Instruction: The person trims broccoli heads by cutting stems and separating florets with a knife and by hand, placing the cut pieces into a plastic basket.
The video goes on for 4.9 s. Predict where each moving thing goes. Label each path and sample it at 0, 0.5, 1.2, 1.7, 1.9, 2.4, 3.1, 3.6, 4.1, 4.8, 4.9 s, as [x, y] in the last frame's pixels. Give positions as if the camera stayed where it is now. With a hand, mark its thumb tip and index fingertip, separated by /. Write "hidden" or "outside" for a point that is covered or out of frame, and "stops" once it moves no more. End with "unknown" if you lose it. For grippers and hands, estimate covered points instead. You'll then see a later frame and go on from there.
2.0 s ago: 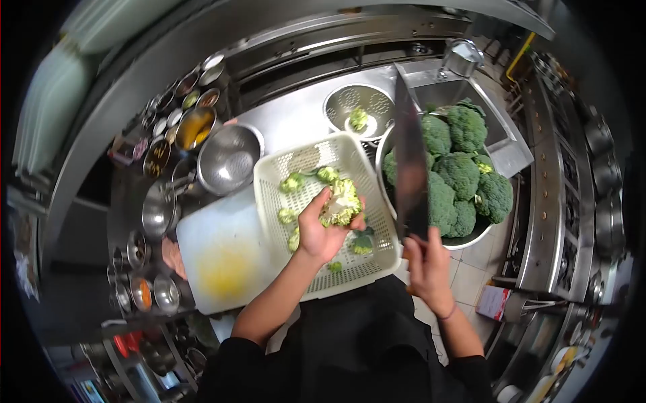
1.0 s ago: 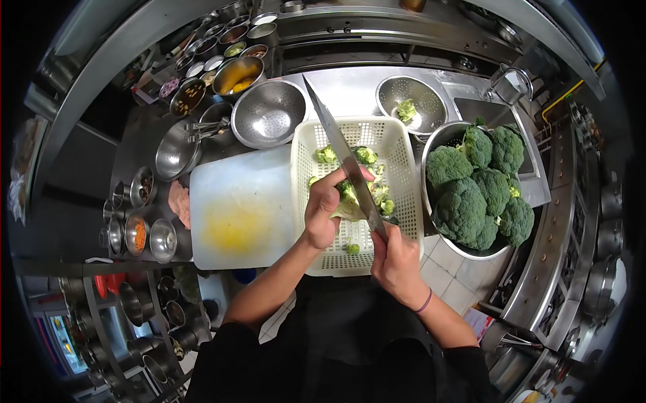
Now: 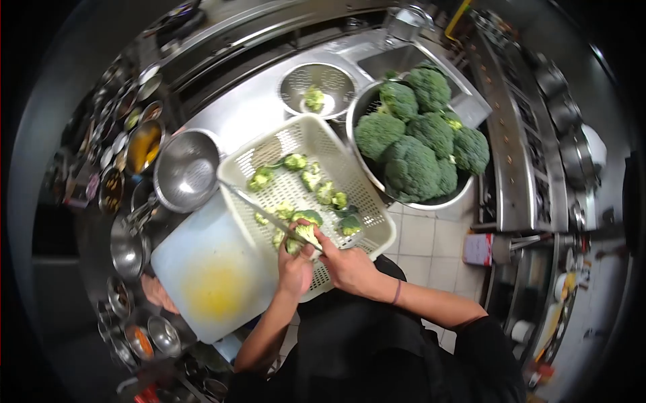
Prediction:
large knife with orange handle: [288, 230] [344, 215] [390, 235] [321, 215] [309, 231] [318, 172] [336, 166] [327, 181] [321, 191] [302, 180] [304, 168]
large round broccoli head: [412, 168] [412, 168] [378, 157] [282, 232] [276, 230] [269, 216] [264, 210] [241, 229] [248, 215] [261, 230] [265, 230]
left hand: [312, 245]/[304, 223] [299, 224]/[255, 184] [408, 170]/[376, 124] [266, 274]/[272, 239] [250, 270]/[265, 243] [276, 256]/[234, 215] [289, 231]/[252, 231] [267, 248]/[220, 241] [269, 231]/[241, 229] [223, 259]/[230, 218] [233, 270]/[231, 219]
right hand: [325, 260]/[328, 247] [353, 233]/[355, 225] [401, 247]/[395, 238] [360, 234]/[362, 228] [332, 242]/[336, 239] [337, 229]/[343, 222] [355, 200]/[357, 197] [356, 206]/[358, 202] [342, 214]/[336, 213] [355, 231]/[352, 219] [359, 233]/[357, 217]

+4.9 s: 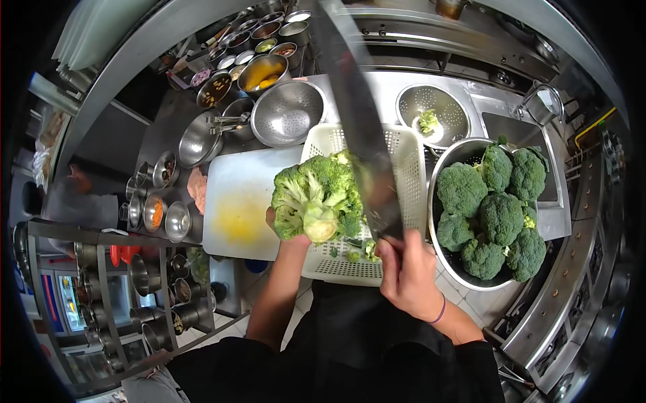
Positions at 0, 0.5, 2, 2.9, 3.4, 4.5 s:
large knife with orange handle: [371, 166] [360, 175] [392, 192] [380, 197] [343, 218] [357, 207]
large round broccoli head: [316, 198] [336, 207] [336, 201] [333, 195] [329, 211] [341, 205]
left hand: [267, 208]/[294, 170] [291, 223]/[316, 193] [299, 198]/[322, 187] [331, 216]/[324, 191] [299, 199]/[324, 194] [310, 186]/[331, 178]
right hand: [378, 248]/[385, 234] [379, 232]/[381, 226] [395, 237]/[400, 228] [391, 236]/[399, 229] [390, 243]/[391, 236] [383, 238]/[389, 234]

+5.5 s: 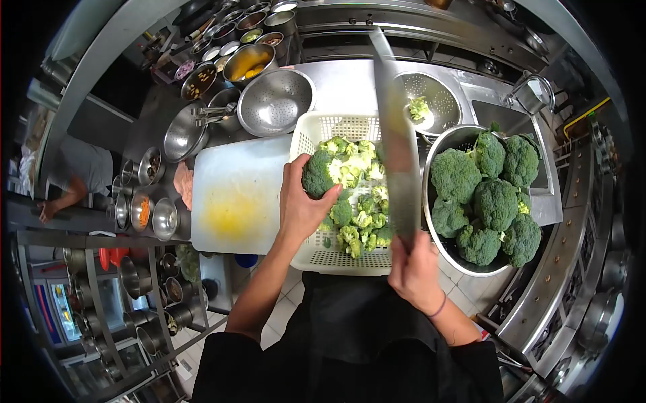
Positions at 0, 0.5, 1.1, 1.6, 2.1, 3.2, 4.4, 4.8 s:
large knife with orange handle: [402, 176] [355, 218] stops
large round broccoli head: [322, 175] [302, 188] [286, 219] [299, 212] [335, 238] [317, 203] [328, 211] [287, 194]
pale broccoli stem piece: [372, 174] [372, 174] [372, 162] [413, 109] stops
left hand: [331, 188]/[307, 158] [284, 201]/[290, 164] [268, 230]/[276, 200] [276, 212]/[299, 194] [318, 220]/[336, 212] [298, 208]/[312, 175] [329, 210]/[330, 188] [272, 189]/[288, 175]
right hand: [396, 245]/[402, 230] [372, 249]/[370, 228] [368, 184]/[368, 161] [306, 225]/[305, 177] [340, 238]/[358, 222] [329, 220]/[322, 164] [350, 219]/[342, 203] [370, 177]/[373, 146]

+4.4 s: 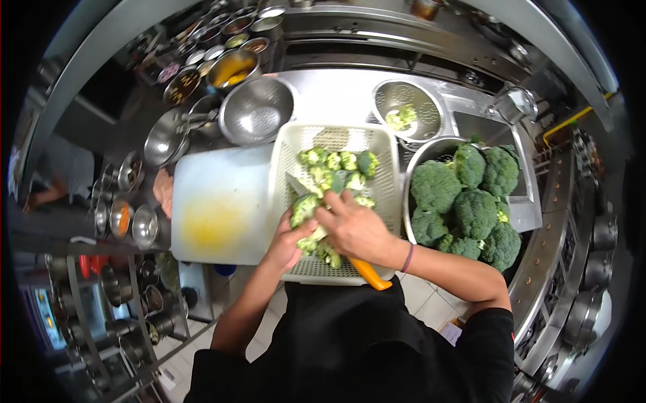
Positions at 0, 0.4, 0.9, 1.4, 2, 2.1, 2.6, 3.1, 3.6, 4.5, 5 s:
large knife with orange handle: [338, 234] [338, 234] [341, 222] [357, 215] [356, 239] [357, 242] [373, 229] [371, 226] [360, 248] [363, 240] [382, 223]
large round broccoli head: [310, 223] [269, 206] [271, 204] [278, 206] [283, 194] [294, 196] [292, 196] [290, 195] [289, 187] [306, 187] [307, 187]
left hand: [311, 223]/[311, 200] [254, 201]/[270, 187] [259, 211]/[269, 196] [266, 205]/[263, 190] [290, 205]/[276, 190] [282, 211]/[290, 198] [285, 196]/[282, 178] [279, 197]/[277, 175] [280, 190]/[278, 173] [309, 197]/[298, 173] [297, 194]/[289, 175]
right hand: [332, 231]/[324, 216] [353, 190]/[356, 160] [358, 251]/[352, 218] [367, 257]/[372, 245] [402, 278]/[397, 268] [400, 282]/[396, 269] [386, 263]/[391, 248] [393, 263]/[400, 252] [377, 279]/[382, 266] [395, 278]/[393, 269] [398, 259]/[403, 243]

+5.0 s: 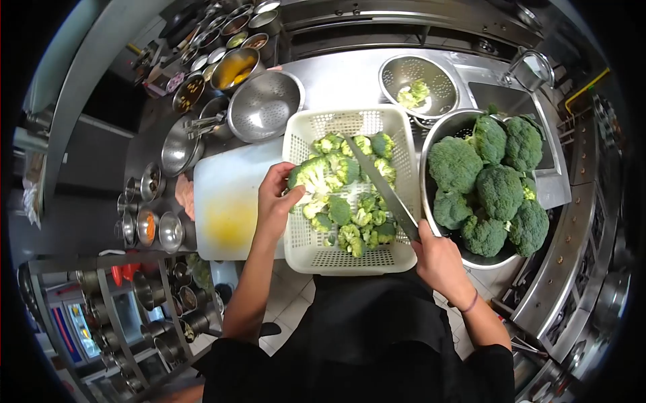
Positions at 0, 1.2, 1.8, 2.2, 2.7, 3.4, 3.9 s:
large knife with orange handle: [398, 210] [390, 203] [450, 181] [477, 187] [436, 184] [372, 243] [380, 236]
large round broccoli head: [314, 179] [315, 183] [411, 125] [492, 218] [366, 174] [295, 192] [322, 208]
left hand: [304, 188]/[295, 169] [301, 185]/[309, 168] [423, 135]/[400, 113] [487, 229]/[495, 192] [362, 184]/[361, 149] [289, 208]/[284, 191] [304, 215]/[317, 207]
right hand: [417, 248]/[421, 230] [407, 249]/[411, 233] [463, 243]/[467, 226] [469, 245]/[479, 227] [434, 241]/[447, 224] [412, 275]/[412, 268] [415, 262]/[411, 245]

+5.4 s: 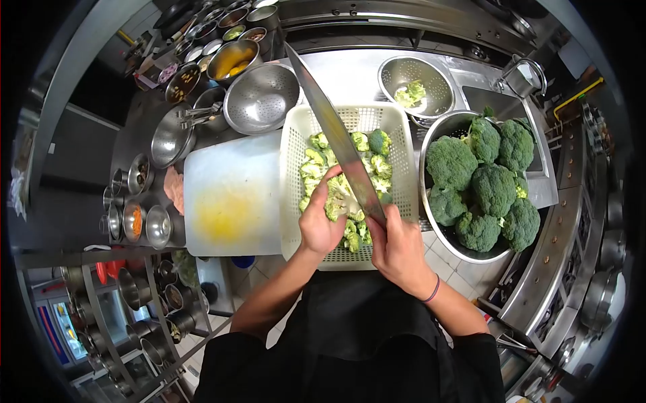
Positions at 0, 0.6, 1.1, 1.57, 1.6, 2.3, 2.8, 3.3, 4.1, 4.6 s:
large knife with orange handle: [355, 176] [341, 172] [336, 171] [358, 176] [357, 176] [387, 217] [437, 247] [457, 239] [505, 217] [509, 227]
large round broccoli head: [339, 199] [331, 197] [331, 192] [354, 202] [353, 203] hidden hidden hidden hidden hidden
leafy broccoli head: [516, 145] [516, 145] [516, 145] [516, 145] [516, 145] [516, 145] [520, 146] [489, 66] [433, 131] [452, 143]
left hand: [317, 178]/[343, 164] [314, 181]/[351, 171] [351, 214]/[348, 179] [372, 217]/[371, 185] [372, 217]/[372, 185] [507, 222]/[532, 183] [519, 172]/[532, 140] [497, 56]/[492, 45] [412, 113]/[439, 101] [440, 101]/[465, 108]
right hand: [369, 223]/[375, 213] [356, 220]/[361, 215] [348, 224]/[355, 213] [371, 227]/[381, 212] [373, 226]/[383, 210] [393, 245]/[395, 229] [437, 267]/[442, 252] [458, 270]/[461, 253] [503, 262]/[510, 257] [513, 266]/[520, 259]

